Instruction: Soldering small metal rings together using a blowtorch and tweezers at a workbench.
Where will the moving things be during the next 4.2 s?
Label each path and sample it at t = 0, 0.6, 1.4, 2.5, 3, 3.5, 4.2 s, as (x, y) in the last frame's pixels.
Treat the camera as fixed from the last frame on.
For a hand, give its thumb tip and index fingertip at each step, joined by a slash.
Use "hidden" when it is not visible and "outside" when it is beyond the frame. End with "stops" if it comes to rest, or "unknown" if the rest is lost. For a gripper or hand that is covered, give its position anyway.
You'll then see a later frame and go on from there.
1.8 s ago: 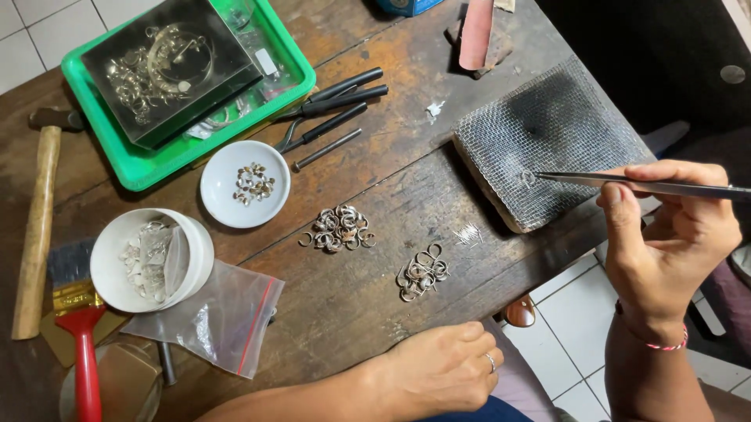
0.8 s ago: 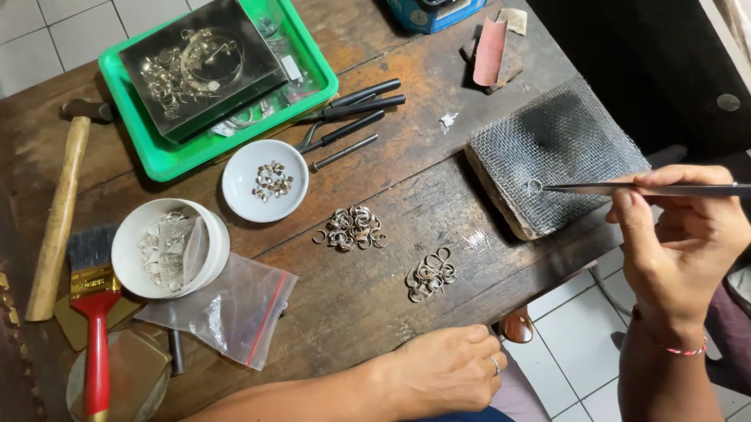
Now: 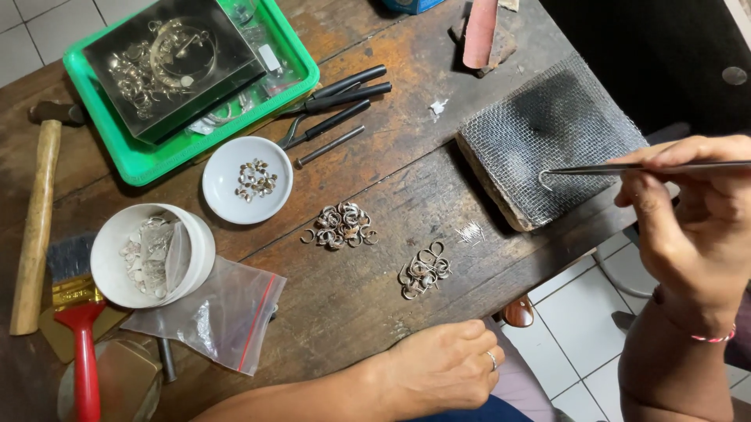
metal tweezers: (651, 170) (701, 210) (695, 208) (514, 268) (533, 282) (502, 337) (577, 306)
small silver ring: (437, 247) (437, 247) (437, 247) (437, 247) (448, 237) (481, 261) (486, 267)
left hand: (488, 368)/(478, 373) (487, 369)/(476, 375) (486, 369)/(475, 376) (490, 369)/(484, 370) (488, 374)/(477, 374) (494, 372)/(522, 357) (490, 370)/(485, 364)
right hand: (638, 173)/(666, 166) (655, 200)/(677, 199) (670, 194)/(691, 204) (492, 259)/(511, 257) (503, 265)/(521, 270) (509, 335)/(486, 333) (543, 290)/(556, 303)

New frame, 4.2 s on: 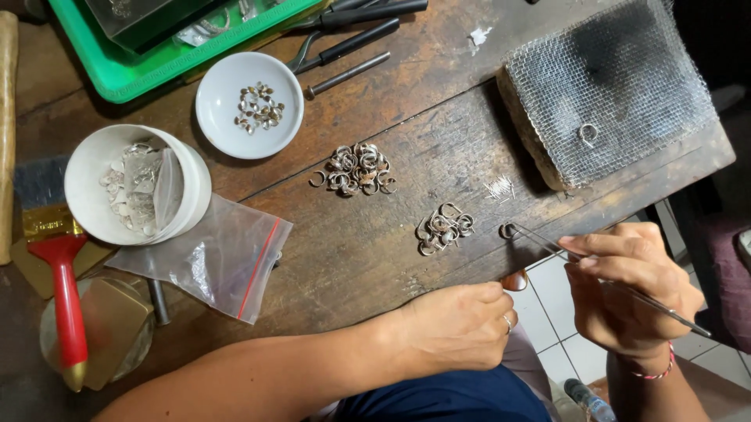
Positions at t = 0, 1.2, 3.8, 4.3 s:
metal tweezers: (610, 279) (685, 198) (549, 206) (549, 206)
small silver ring: (509, 231) (623, 135) hidden hidden
clear zip bag with red stripe: (215, 257) (215, 257) (215, 257) (229, 247)
left hand: (496, 335)/(491, 329) (494, 330)/(484, 328) (510, 334)/(504, 338) (269, 272)/(265, 262)
right hand: (571, 259)/(585, 273) (723, 227)/(667, 215) unknown

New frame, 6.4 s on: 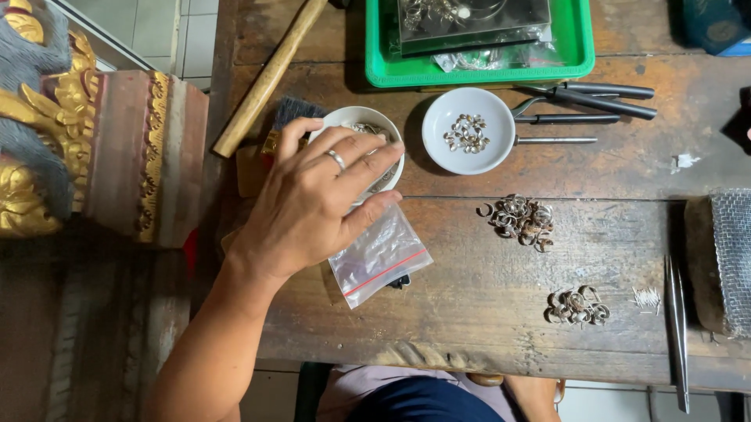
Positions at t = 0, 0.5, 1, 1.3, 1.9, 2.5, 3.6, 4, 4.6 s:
clear zip bag with red stripe: (378, 250) (378, 250) (378, 250) (342, 223) (357, 217) (385, 231) (383, 228) (366, 245) (366, 245)
left hand: (396, 190)/(395, 148) (446, 266)/(438, 229) (383, 304)/(386, 306) (382, 296)/(347, 251) (379, 273)/(386, 245) (424, 279)/(409, 280) (427, 264)/(418, 256) outside/(538, 416) (484, 413)/outside

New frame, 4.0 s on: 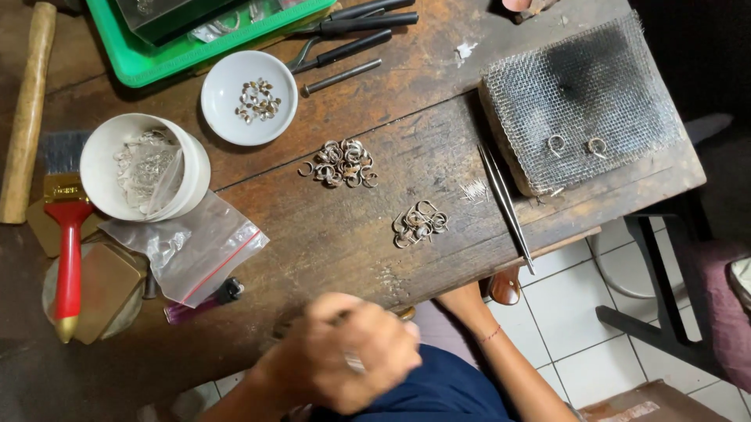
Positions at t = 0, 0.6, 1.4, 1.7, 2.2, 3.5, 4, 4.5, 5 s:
metal tweezers: (507, 209) (507, 209) (525, 264) (510, 253) (513, 251) (518, 248) (528, 255) (511, 249) (515, 243)
left hand: (409, 359)/(393, 340) (400, 351)/(402, 362) stops
right hand: (420, 289)/(429, 274) (524, 266)/(544, 244) (551, 290)/(550, 279) (533, 276)/(531, 264) (544, 281)/(543, 270) (543, 277)/(544, 268) (555, 286)/(557, 276) (535, 277)/(537, 267) (541, 274)/(542, 264)

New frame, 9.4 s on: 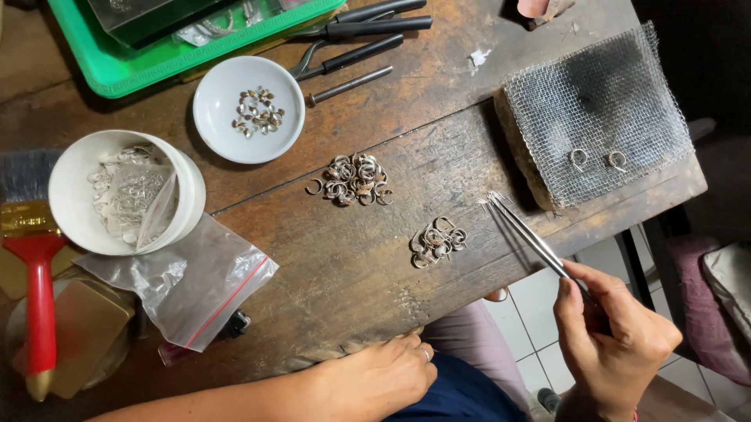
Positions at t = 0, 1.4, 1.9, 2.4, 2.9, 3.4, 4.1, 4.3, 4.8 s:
metal tweezers: (539, 246) (548, 254) (547, 250) (526, 232) (534, 218) (531, 212) stops
purple lighter: (204, 338) (204, 338) (204, 338) (204, 338) (204, 338) (204, 338) (204, 338) (204, 338) (238, 318)
left hand: (413, 371)/(414, 377) (408, 372)/(411, 379) (406, 370)/(411, 380) (409, 374)/(410, 381) (422, 379)/(410, 380) (410, 375)/(404, 377) (421, 358)/(415, 370) (426, 356)/(425, 361) (453, 357)/(448, 364)
right hand: (568, 277)/(571, 263) (574, 286)/(579, 273) (573, 282)/(577, 270) (550, 263)/(551, 246) (553, 256)/(558, 236) (547, 281)/(591, 241) (521, 317)/(530, 289) (334, 336)/(334, 324) (246, 336)/(267, 324)

